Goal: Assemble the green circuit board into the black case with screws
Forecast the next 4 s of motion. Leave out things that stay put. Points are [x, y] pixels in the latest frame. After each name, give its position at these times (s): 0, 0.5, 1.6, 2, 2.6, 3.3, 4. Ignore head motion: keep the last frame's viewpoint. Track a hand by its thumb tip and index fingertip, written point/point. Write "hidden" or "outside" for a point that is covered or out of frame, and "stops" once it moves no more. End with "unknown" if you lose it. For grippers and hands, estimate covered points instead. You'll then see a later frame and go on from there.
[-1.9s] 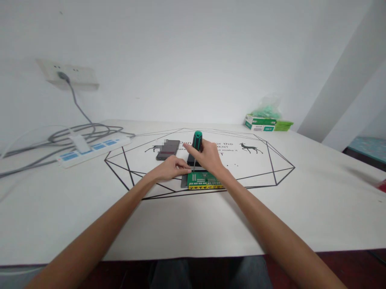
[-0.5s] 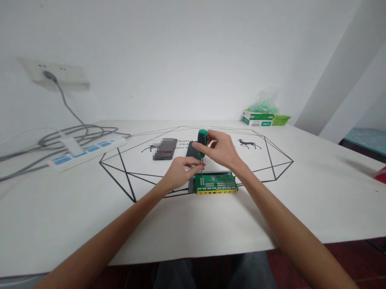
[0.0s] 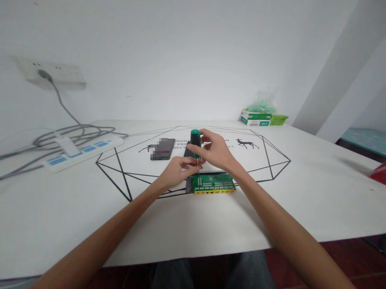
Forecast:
left hand: [202, 168]/[204, 167] [204, 185]/[205, 170] [200, 167]/[202, 168] stops
right hand: [188, 146]/[193, 143] [188, 147]/[192, 144] [190, 146]/[200, 149] [188, 156]/[191, 153] [187, 152]/[191, 154] [186, 151]/[192, 156] [187, 148]/[194, 153]

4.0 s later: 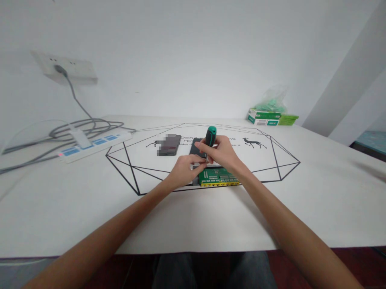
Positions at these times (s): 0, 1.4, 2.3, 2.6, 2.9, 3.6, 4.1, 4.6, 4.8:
green and black screwdriver: [209, 141] [211, 140] [272, 134] [259, 143] [256, 149] [250, 155] stops
left hand: [206, 164]/[210, 166] [201, 166]/[208, 167] [210, 156]/[211, 159] [236, 157]/[235, 159] [237, 157]/[236, 156] [205, 162]/[202, 163] [206, 191]/[203, 170] [207, 185]/[205, 168] [206, 179]/[206, 163]
right hand: [195, 143]/[201, 149] [198, 137]/[204, 147] [259, 128]/[262, 134] [250, 145]/[256, 145] [248, 152]/[253, 152] [245, 155]/[254, 156] [227, 167]/[238, 169] [229, 188]/[231, 172] [228, 185]/[233, 170]

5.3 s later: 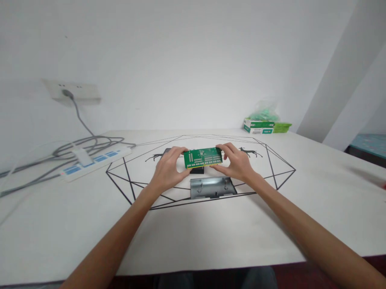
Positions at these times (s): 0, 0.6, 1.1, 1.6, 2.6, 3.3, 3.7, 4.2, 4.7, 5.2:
green circuit board with yellow ports: [203, 157] [208, 159] [211, 161] [208, 167] [210, 168] [211, 167] [210, 162] [214, 183] [217, 188] [216, 188]
left hand: [190, 167]/[191, 153] [196, 168]/[192, 146] [197, 159]/[196, 172] [196, 156]/[193, 173] [197, 158]/[192, 175] [203, 176]/[198, 157] [200, 170]/[196, 148] [208, 195]/[204, 177] [209, 202]/[206, 184] [212, 203]/[211, 179]
right hand: [213, 165]/[216, 148] [217, 167]/[222, 151] [228, 151]/[232, 168] [221, 153]/[226, 171] [222, 155]/[226, 172] [223, 174]/[223, 158] [223, 170]/[224, 154] [228, 190]/[227, 177] [231, 199]/[230, 181] [232, 175]/[233, 169]

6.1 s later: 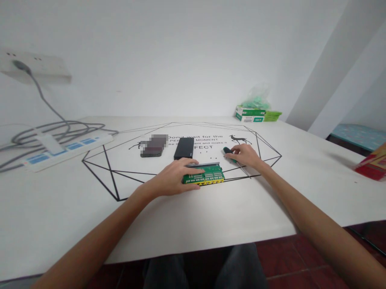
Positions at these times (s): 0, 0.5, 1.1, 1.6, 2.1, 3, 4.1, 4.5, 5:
green and black screwdriver: [230, 153] [248, 137] [243, 135] [190, 131] [194, 135] [203, 131] stops
tiny screw: [225, 159] [225, 159] [225, 160] [192, 159] [194, 162] [192, 161] [192, 163] stops
left hand: [199, 187]/[204, 172] [200, 189]/[207, 163] [204, 180]/[205, 161] [198, 164]/[196, 159] [198, 165]/[196, 165] [194, 163]/[195, 164] [194, 165]/[193, 167] stops
right hand: [228, 154]/[230, 155] [249, 133]/[252, 134] [245, 133]/[249, 135] [216, 131]/[219, 134] [220, 132]/[223, 136] [218, 130]/[222, 135] [215, 131]/[220, 132] stops

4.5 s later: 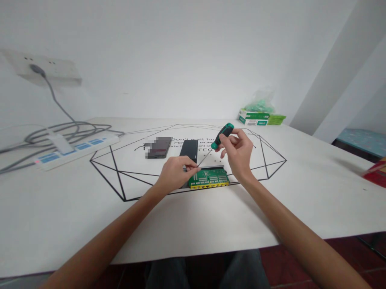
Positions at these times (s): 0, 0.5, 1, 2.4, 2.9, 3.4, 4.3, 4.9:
green and black screwdriver: [220, 139] [220, 140] [224, 138] [214, 146] [213, 146] stops
tiny screw: [198, 166] [198, 167] [199, 164] [209, 175] [210, 176] [210, 177] hidden hidden
left hand: [199, 168]/[198, 170] [199, 168]/[198, 170] [202, 166]/[201, 168] [208, 171]/[211, 175] [209, 172]/[211, 176] [209, 173]/[211, 174] stops
right hand: [221, 135]/[226, 135] [220, 136]/[225, 135] [224, 134]/[229, 135] [211, 146]/[218, 136] [210, 147]/[216, 137] [207, 148]/[214, 135] [207, 150]/[208, 129] [208, 151]/[209, 127]

